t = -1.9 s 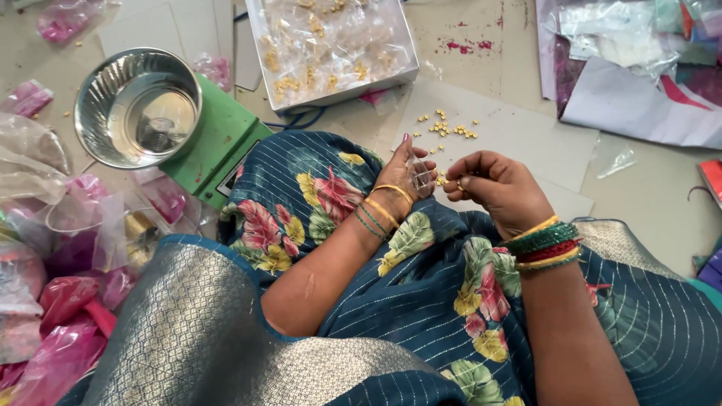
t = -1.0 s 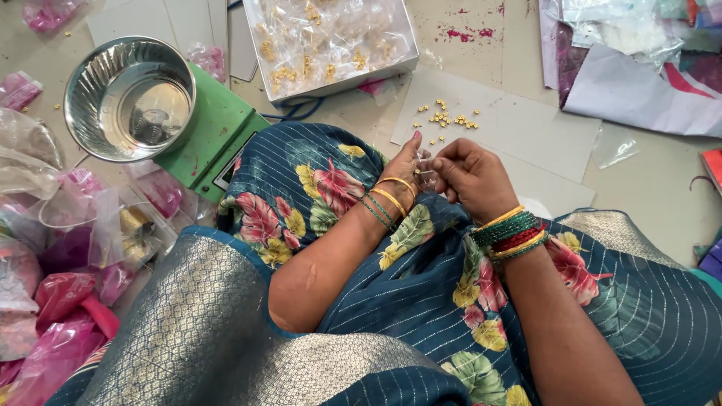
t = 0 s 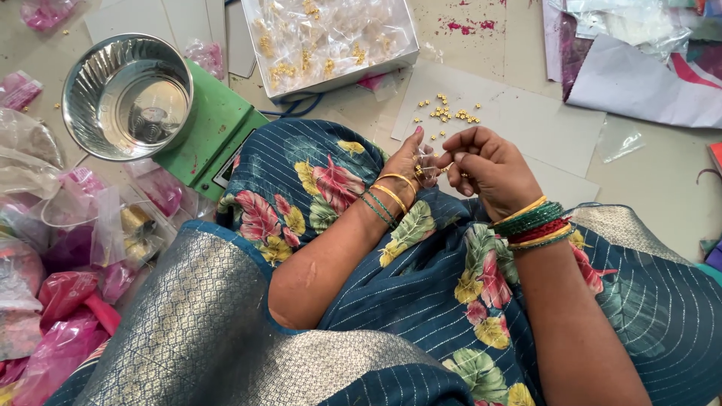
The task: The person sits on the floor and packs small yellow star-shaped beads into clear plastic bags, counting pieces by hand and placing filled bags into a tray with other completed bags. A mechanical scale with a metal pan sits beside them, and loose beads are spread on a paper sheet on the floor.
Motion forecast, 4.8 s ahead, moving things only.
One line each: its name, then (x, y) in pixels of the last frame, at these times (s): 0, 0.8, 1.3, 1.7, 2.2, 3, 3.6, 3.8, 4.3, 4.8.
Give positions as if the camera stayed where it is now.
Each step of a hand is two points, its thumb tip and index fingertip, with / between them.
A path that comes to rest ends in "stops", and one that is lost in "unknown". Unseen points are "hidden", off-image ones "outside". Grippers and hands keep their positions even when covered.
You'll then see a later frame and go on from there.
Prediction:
right hand: (459, 158)/(450, 147) (441, 160)/(438, 149) (457, 159)/(450, 151) (447, 163)/(435, 160) (440, 161)/(436, 142) (446, 155)/(441, 152) (467, 153)/(461, 141) (454, 158)/(450, 148) (451, 145)/(438, 140) (443, 164)/(456, 163)

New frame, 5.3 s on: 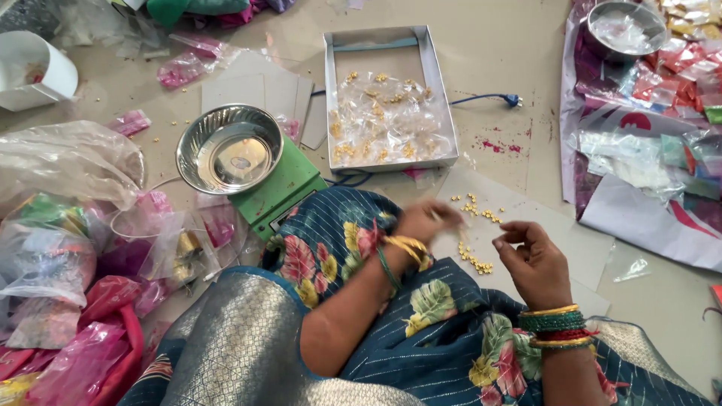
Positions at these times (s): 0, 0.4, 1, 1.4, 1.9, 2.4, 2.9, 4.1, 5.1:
small clear plastic bag: (449, 221) (339, 106) hidden hidden hidden hidden hidden hidden hidden
small clear plastic bag: hidden hidden hidden hidden hidden (531, 284) (514, 267) (491, 277) (493, 268)
left hand: (460, 223)/(460, 218) (351, 106)/(348, 100) (395, 142)/(391, 125) (484, 258)/(487, 248) (487, 309)/(469, 301) (474, 325)/(481, 324) (491, 345)/(509, 336) (482, 266)/(481, 267) (487, 267)/(487, 263)
right hand: (497, 244)/(501, 235) (526, 228)/(531, 219) (532, 284)/(578, 267) (541, 301)/(570, 290) (544, 321)/(553, 319) (548, 287)/(558, 291) (544, 251)/(540, 259) (504, 269)/(502, 260) (499, 299)/(494, 283)

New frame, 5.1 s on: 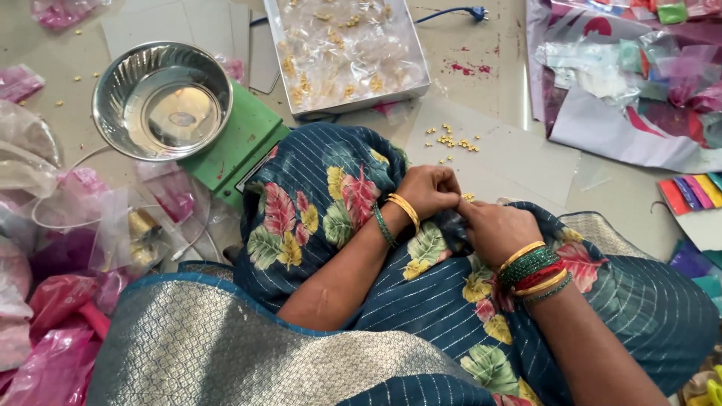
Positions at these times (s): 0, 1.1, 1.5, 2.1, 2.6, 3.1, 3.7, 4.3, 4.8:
small clear plastic bag: (460, 201) (427, 172) (428, 176) (421, 170) (423, 177) stops
left hand: (455, 202)/(454, 198) (409, 142)/(426, 159) (410, 145)/(432, 164) (401, 139)/(424, 156) (404, 147)/(431, 164) (409, 145)/(437, 163) stops
right hand: (470, 228)/(463, 215) (479, 203)/(470, 191) (479, 178)/(469, 159) (466, 209)/(473, 202) (446, 181)/(453, 171) (444, 193)/(444, 177) (439, 185)/(443, 177) (490, 173)/(493, 162) (473, 185)/(472, 175)

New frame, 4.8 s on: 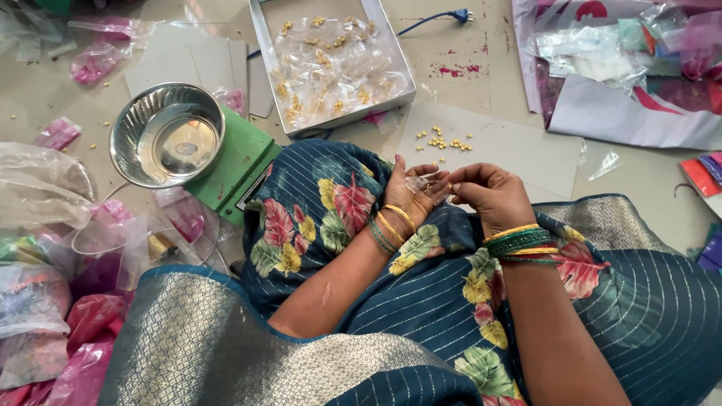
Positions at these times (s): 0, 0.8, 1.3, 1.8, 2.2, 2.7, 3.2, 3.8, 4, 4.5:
right hand: (457, 186)/(456, 177) (457, 180)/(458, 173) (450, 182)/(448, 176) (464, 179)/(461, 172) (456, 186)/(446, 176) (458, 186)/(438, 174) (450, 184)/(437, 171) (457, 185)/(448, 180) (458, 185)/(444, 181) (487, 182)/(486, 173)

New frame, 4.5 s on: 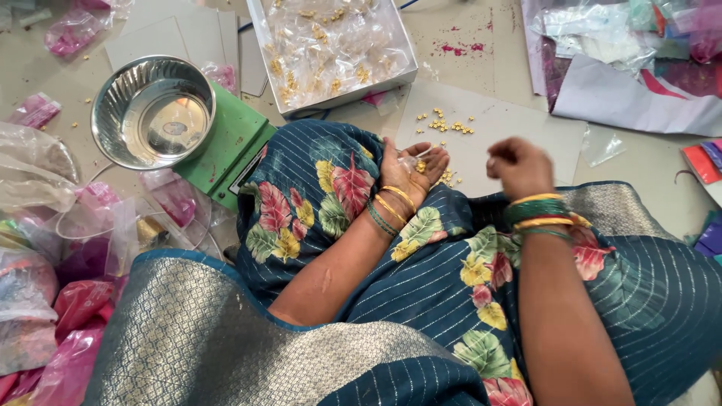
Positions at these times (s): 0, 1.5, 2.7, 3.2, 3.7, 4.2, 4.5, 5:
small clear plastic bag: (414, 162) (415, 162) (414, 162) (416, 160) (416, 160) (454, 176) (433, 165) (450, 165)
left hand: (387, 138)/(427, 147) (385, 137)/(426, 145) (385, 136)/(426, 145) (384, 138)/(426, 145) (383, 138)/(427, 145) (439, 143)/(466, 154) (398, 131)/(445, 149) (453, 161)/(461, 155)
right hand: (491, 161)/(490, 152) (499, 138)/(503, 131) (497, 153)/(496, 142) (464, 145)/(454, 147) (462, 158)/(449, 152) (479, 150)/(486, 151) (443, 188)/(456, 149) (460, 149)/(467, 153)

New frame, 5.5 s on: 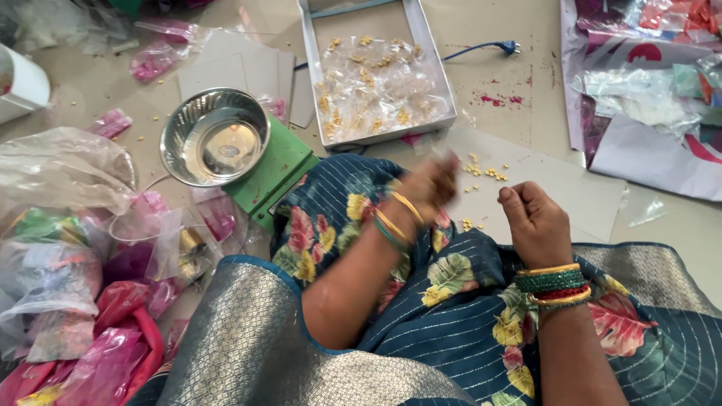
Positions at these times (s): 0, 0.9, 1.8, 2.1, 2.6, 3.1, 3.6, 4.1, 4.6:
small clear plastic bag: (448, 175) (326, 94) hidden hidden hidden hidden hidden hidden hidden
empty clear plastic bag: (645, 211) (645, 211) (645, 211) (644, 201) (477, 238) hidden hidden hidden hidden
white box tray of filled bead bags: (376, 68) (376, 68) (376, 68) (376, 68) (376, 68) (384, 82) (397, 61) (352, 51) (329, 58)
left hand: (448, 153)/(445, 167) (345, 109)/(325, 90) (449, 184)/(458, 183) (468, 193)/(465, 197) (474, 255)/(479, 244) (356, 145)/(355, 136) (359, 107)/(363, 103) (348, 106)/(348, 101) (347, 106)/(345, 109)
right hand: (501, 192)/(505, 205) (483, 243)/(490, 243) (635, 225)/(642, 229) (659, 223)/(660, 226) (484, 244)/(483, 217) (469, 266)/(460, 252) (470, 267)/(457, 250) (473, 266)/(465, 252) (468, 236)/(465, 225)

